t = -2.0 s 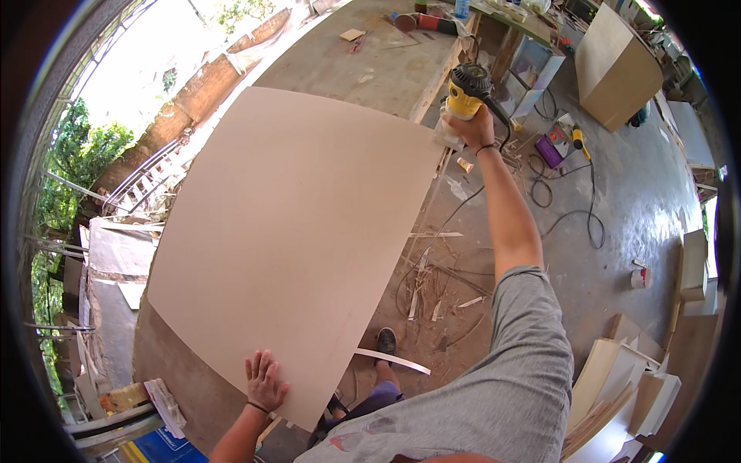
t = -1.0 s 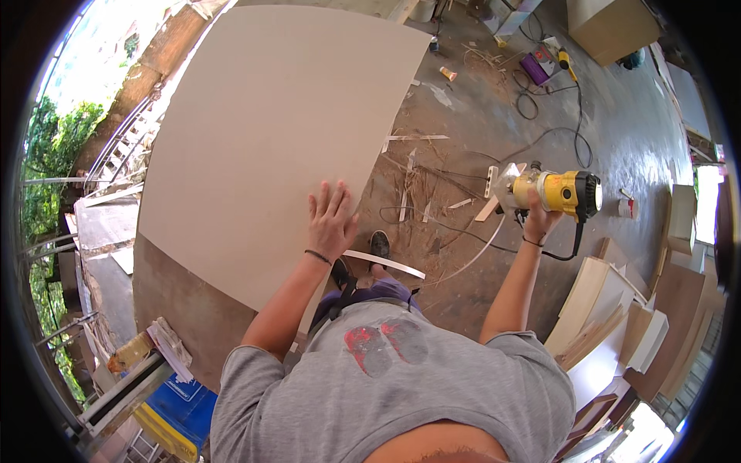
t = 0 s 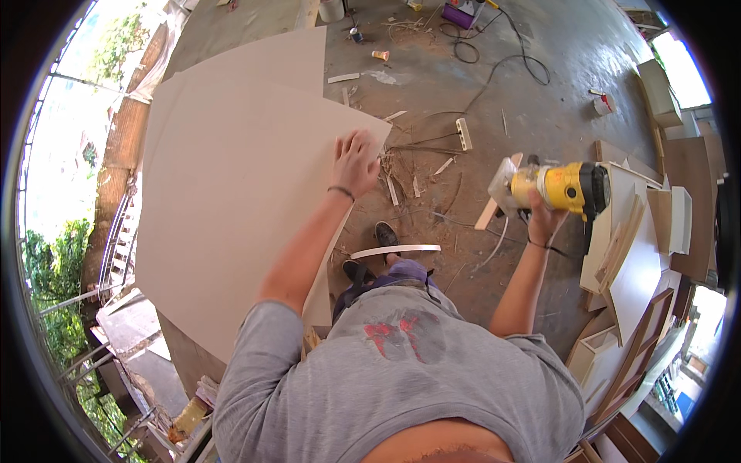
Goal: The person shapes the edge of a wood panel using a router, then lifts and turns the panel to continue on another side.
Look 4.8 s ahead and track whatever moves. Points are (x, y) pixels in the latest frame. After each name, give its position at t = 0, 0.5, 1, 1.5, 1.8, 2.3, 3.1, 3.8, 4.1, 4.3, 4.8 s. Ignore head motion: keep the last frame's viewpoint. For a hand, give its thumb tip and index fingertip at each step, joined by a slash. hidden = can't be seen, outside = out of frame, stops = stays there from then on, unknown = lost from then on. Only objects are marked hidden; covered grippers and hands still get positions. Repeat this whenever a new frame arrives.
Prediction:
yellow and black trim router: (553, 186) (573, 262) (578, 294) (562, 277) (535, 266) (477, 225) (368, 229) (349, 225) (347, 227) (348, 234) (359, 263)
large pale wood panel: (245, 203) (246, 197) (255, 227) (232, 234) (241, 208) (242, 194) (238, 224) (234, 236) (232, 242) (231, 245) hidden
left hand: (375, 162)/(371, 139) (405, 157)/(399, 148) (431, 278)/(432, 265) (320, 300)/(306, 279) (209, 307)/(199, 325) (194, 277)/(178, 295) (256, 276)/(232, 270) unknown
right hand: (530, 189)/(559, 173) (556, 259)/(581, 249) (563, 289)/(587, 280) (543, 277)/(571, 266) (513, 268)/(546, 246) (445, 242)/(469, 208) (351, 262)/(351, 243) (334, 260)/(332, 233) (332, 261)/(331, 234) (331, 269)/(334, 240) (338, 294)/(339, 271)

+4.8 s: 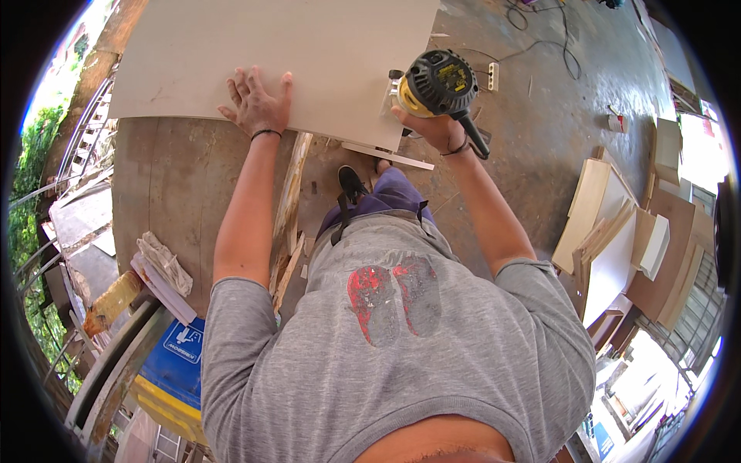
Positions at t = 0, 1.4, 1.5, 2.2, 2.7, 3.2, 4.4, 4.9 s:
yellow and black trim router: (433, 87) (447, 164) (463, 167) (416, 137) (421, 107) (436, 47) outside outside
large pale wood panel: hidden (283, 17) (279, 20) (287, 14) (282, 21) (287, 31) (304, 12) (308, 12)
right hand: (394, 115)/(400, 93) (406, 181)/(417, 160) (421, 184)/(435, 161) (380, 160)/(393, 134) (384, 132)/(392, 114) (402, 72)/(408, 53) (419, 9)/outside outside

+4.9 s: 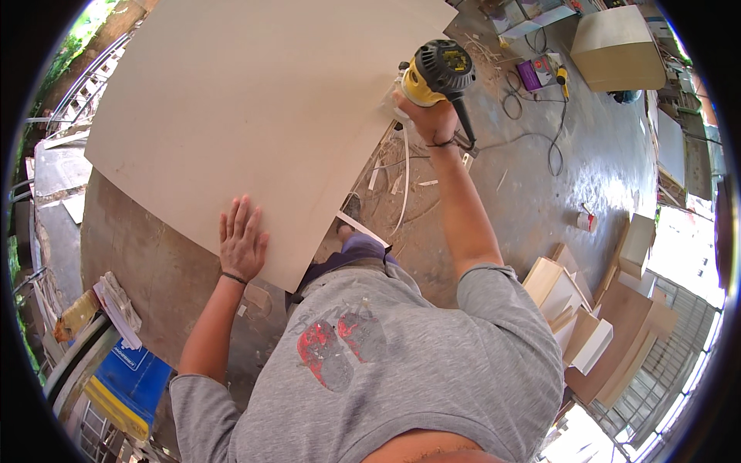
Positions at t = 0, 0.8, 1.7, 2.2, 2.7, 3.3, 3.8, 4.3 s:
yellow and black trim router: (433, 75) (459, 30) (479, 32) (524, 145) (527, 228) (532, 201) (454, 139) (421, 116)
large pale wood panel: (255, 122) (264, 94) (242, 75) (285, 48) (253, 78) (272, 62) (256, 80) (269, 71)
left hand: (261, 234)/(256, 206) (256, 243)/(251, 216) (251, 241)/(235, 215) (355, 138)/(360, 110) (402, 80)/(404, 61) (428, 44)/(420, 42) (378, 25)/(379, 15) (388, 28)/(388, 20)
right hand: (396, 98)/(414, 79) (427, 46)/(447, 33) (452, 45)/(476, 30) (492, 150)/(512, 136) (504, 220)/(524, 216) (506, 193)/(532, 186) (438, 142)/(445, 127) (393, 120)/(408, 95)

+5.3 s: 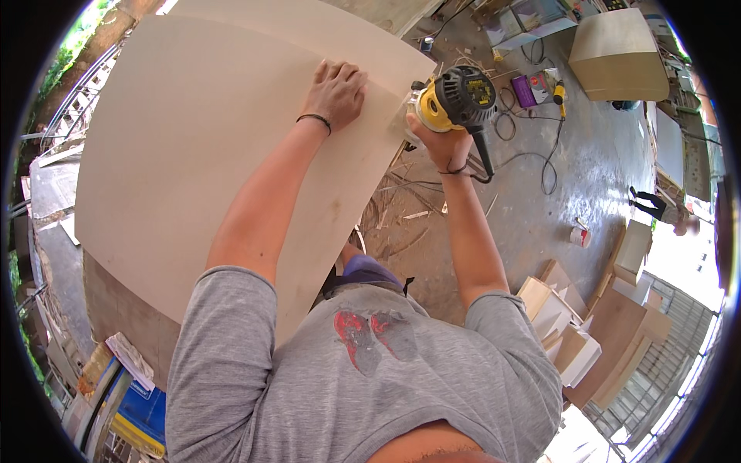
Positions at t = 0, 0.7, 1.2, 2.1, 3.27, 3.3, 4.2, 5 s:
yellow and black trim router: (452, 102) (467, 77) (480, 237) (451, 351) (408, 377) (408, 379) (403, 405) (335, 451)
large pale wood panel: (232, 168) (226, 157) (215, 161) (196, 179) (217, 138) stops
left hand: (361, 88)/(361, 74) (352, 84)/(354, 73) (417, 172)/(420, 122) (380, 129)/(375, 110) (388, 361)/(419, 338) (387, 363)/(417, 340) (406, 404)/(412, 389) (281, 372)/(293, 366)
right hand: (407, 120)/(428, 99) (425, 95)/(439, 79) (432, 227)/(452, 209) (427, 330)/(446, 325) (372, 335)/(417, 317) (371, 337)/(416, 319) (372, 352)/(391, 328) (331, 423)/(347, 396)

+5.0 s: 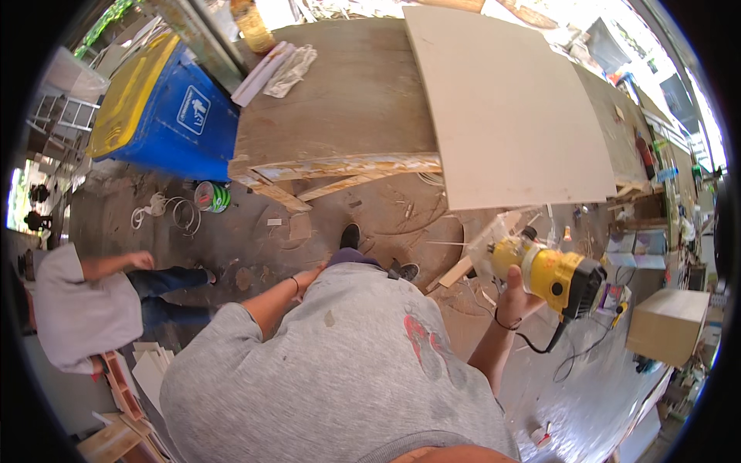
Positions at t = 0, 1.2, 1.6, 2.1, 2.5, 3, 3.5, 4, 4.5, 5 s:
yellow and black trim router: (542, 270) (295, 89) (303, 90) stops
large pale wood panel: (504, 116) (504, 116) (504, 116) (504, 116) (504, 116) (504, 116) (504, 116) (504, 116) (504, 116) (491, 125)
left hand: (327, 263)/(326, 279) (298, 303)/(308, 311) (259, 201)/(269, 204) (254, 144)/(258, 143) (292, 148)/(291, 147) (292, 149)/(292, 156) (270, 182)/(269, 190) (350, 249)/(342, 259) (397, 109)/(388, 122) (395, 75)/(385, 90)
right hand: (513, 268)/(552, 250) (318, 82)/(310, 85) (321, 83)/(315, 88) (314, 87)/(316, 101) (320, 102)/(329, 113) (359, 147)/(360, 154) (366, 188)/(369, 189) (482, 256)/(478, 250) (539, 227)/(536, 226) (583, 187)/(592, 194)

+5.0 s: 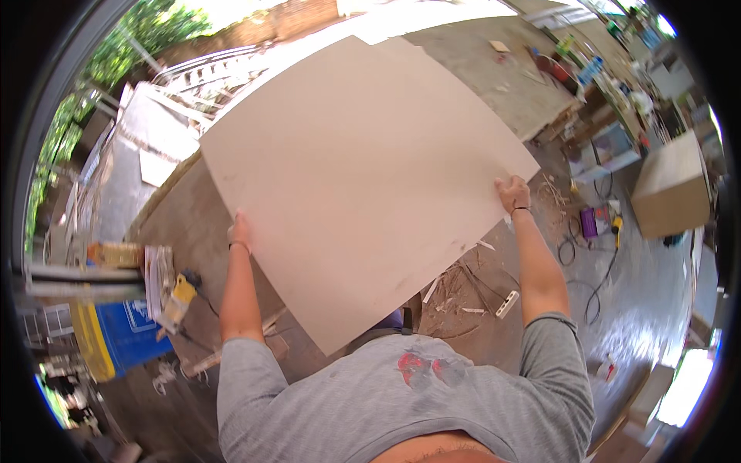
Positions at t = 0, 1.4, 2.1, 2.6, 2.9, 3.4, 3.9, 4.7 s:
large pale wood panel: (353, 191) (365, 211) (363, 217) (360, 244) (447, 246) (518, 316) (530, 348) (491, 422)
left hand: (238, 208)/(245, 220) (239, 251)/(241, 263) (258, 252)/(270, 264) (258, 335)/(268, 342) (305, 384)/(287, 378) (429, 449)/(422, 412) (457, 431)/(472, 404) (477, 455)/(480, 441)
right hand: (497, 179)/(512, 176) (501, 238)/(504, 246) (491, 180)/(495, 194) (517, 249)/(512, 242) (529, 287)/(516, 276) (510, 346)/(492, 334) (475, 384)/(464, 374) (474, 396)/(483, 383)

